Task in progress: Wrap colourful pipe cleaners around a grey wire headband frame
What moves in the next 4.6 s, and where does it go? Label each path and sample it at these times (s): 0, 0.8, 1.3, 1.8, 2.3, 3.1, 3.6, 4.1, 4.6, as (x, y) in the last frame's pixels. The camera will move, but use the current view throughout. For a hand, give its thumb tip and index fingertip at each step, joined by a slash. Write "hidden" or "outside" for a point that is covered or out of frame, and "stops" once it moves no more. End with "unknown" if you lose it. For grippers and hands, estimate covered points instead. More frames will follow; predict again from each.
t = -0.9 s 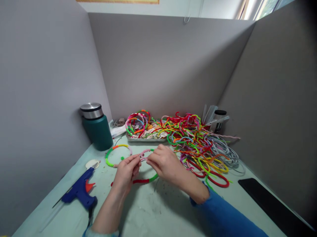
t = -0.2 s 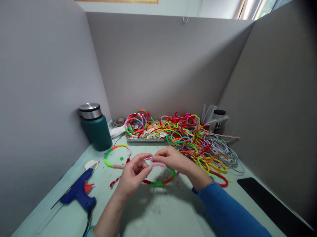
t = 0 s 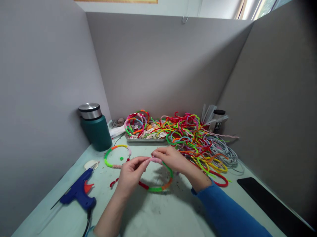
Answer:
wire headband wrapped in red, green, orange and pink pipe cleaners: (155, 175) (146, 168) (146, 168) (150, 175) (157, 180) (148, 173) (146, 169) (146, 169) (155, 172)
left hand: (149, 160)/(150, 160) (139, 154)/(138, 160) (142, 156)/(141, 158) (147, 159)/(145, 160) (153, 168)/(154, 167) (144, 156)/(143, 158) (140, 156)/(142, 161) (141, 156)/(144, 159) (151, 163)/(153, 164)
right hand: (155, 154)/(155, 161) (145, 169)/(147, 163) (152, 161)/(152, 163) (156, 152)/(155, 155) (155, 152)/(154, 155) (153, 152)/(153, 156) (143, 170)/(145, 170) (152, 162)/(150, 162) (155, 153)/(153, 156)

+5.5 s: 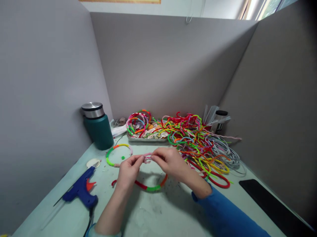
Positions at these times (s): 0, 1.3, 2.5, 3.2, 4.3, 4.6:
wire headband wrapped in red, green, orange and pink pipe cleaners: (151, 173) (159, 179) (149, 170) (161, 175) (151, 171) (150, 169)
right hand: (153, 156)/(152, 159) (157, 159)/(159, 163) (152, 162)/(152, 164) (157, 156)/(157, 160) (148, 163)/(149, 165) (150, 161)/(150, 164)

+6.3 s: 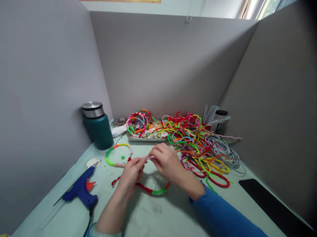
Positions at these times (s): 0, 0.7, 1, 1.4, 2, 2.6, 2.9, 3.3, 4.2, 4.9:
wire headband wrapped in red, green, orange and pink pipe cleaners: (153, 176) (154, 177) (154, 178) (156, 176) (154, 176) (154, 177) (155, 177) (155, 177) (153, 165) (147, 165)
left hand: (148, 157)/(146, 163) (148, 160)/(147, 159) (148, 158)/(148, 160) (148, 159)/(148, 163) (145, 156)/(143, 156) (147, 159)/(149, 157) (147, 158)/(147, 160) (150, 160)/(148, 164) (139, 158)/(139, 159) (138, 153)/(138, 159)
right hand: (152, 158)/(150, 158) (153, 157)/(152, 158) (153, 156)/(152, 158) (155, 158)/(152, 161) (154, 156)/(153, 158) (153, 156)/(153, 158) (153, 157)/(153, 159) (153, 158)/(152, 160) (156, 150)/(157, 153) (162, 154)/(163, 157)

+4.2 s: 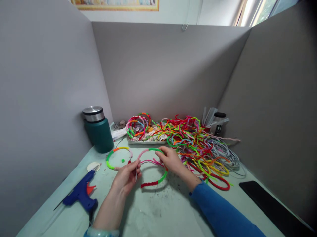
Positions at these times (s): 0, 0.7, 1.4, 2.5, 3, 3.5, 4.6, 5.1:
wire headband wrapped in red, green, orange and pink pipe cleaners: (153, 168) (148, 168) (148, 171) (155, 181) (159, 191) stops
magenta pipe cleaner: (155, 161) (155, 161) (163, 152) (156, 161) (147, 161) (144, 158) (160, 153) (160, 153)
left hand: (139, 161)/(139, 162) (138, 156)/(138, 162) (138, 156)/(140, 162) (145, 159)/(145, 160) (138, 155)/(138, 156) (130, 156)/(132, 155) (142, 168)/(142, 165) (144, 169)/(146, 166)
right hand: (156, 153)/(157, 156) (161, 156)/(162, 160) (163, 151)/(163, 154) (151, 163)/(153, 169) (154, 160)/(154, 167) (156, 160)/(156, 164) (180, 139)/(177, 138) (187, 134)/(184, 133)

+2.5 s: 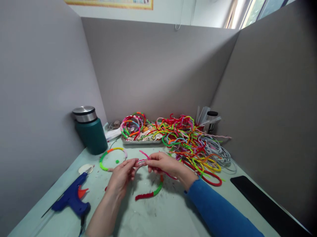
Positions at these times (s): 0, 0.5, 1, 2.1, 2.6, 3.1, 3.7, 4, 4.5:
wire headband wrapped in red, green, orange and pink pipe cleaners: (149, 180) (153, 190) stops
magenta pipe cleaner: (151, 161) (142, 161) (138, 157) (155, 152) stops
red pipe cleaner: hidden hidden hidden hidden hidden (180, 151) (176, 157) (152, 153) (154, 153)
left hand: (139, 159)/(139, 160) (132, 155)/(132, 156) (124, 157)/(126, 155) (136, 168)/(137, 165) (139, 169)/(140, 166) (139, 168)/(141, 168) (145, 171)/(142, 172) (144, 172)/(143, 172) (145, 170)/(144, 174)
right hand: (145, 162)/(147, 169) (148, 159)/(148, 166) (151, 160)/(151, 164) (174, 137)/(171, 137) (181, 133)/(178, 132) (185, 141)/(181, 141) (175, 172)/(171, 172) (156, 158)/(152, 152) (188, 135)/(186, 138)

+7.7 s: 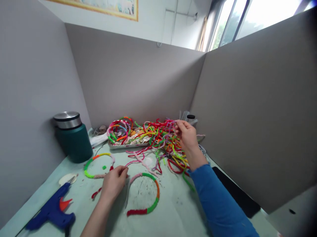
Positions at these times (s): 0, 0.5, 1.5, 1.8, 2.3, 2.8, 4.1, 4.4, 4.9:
purple pipe cleaner: (171, 125) (135, 153) (111, 162) (106, 161) (117, 160) (118, 163) (126, 160) (121, 162) (119, 159)
left hand: (128, 168)/(128, 171) (130, 161)/(137, 164) (114, 159)/(115, 156) (110, 162)/(112, 158) (125, 160)/(126, 161) (115, 160)/(117, 159) (106, 159)/(108, 157) (111, 160)/(112, 156) (107, 161)/(107, 157)
right hand: (177, 121)/(175, 124) (143, 145)/(141, 150) (137, 163)/(136, 166) (136, 165)/(132, 165) (141, 156)/(137, 157) (142, 155)/(138, 159) (150, 150)/(148, 152) (140, 158)/(142, 149) (136, 171)/(131, 172)

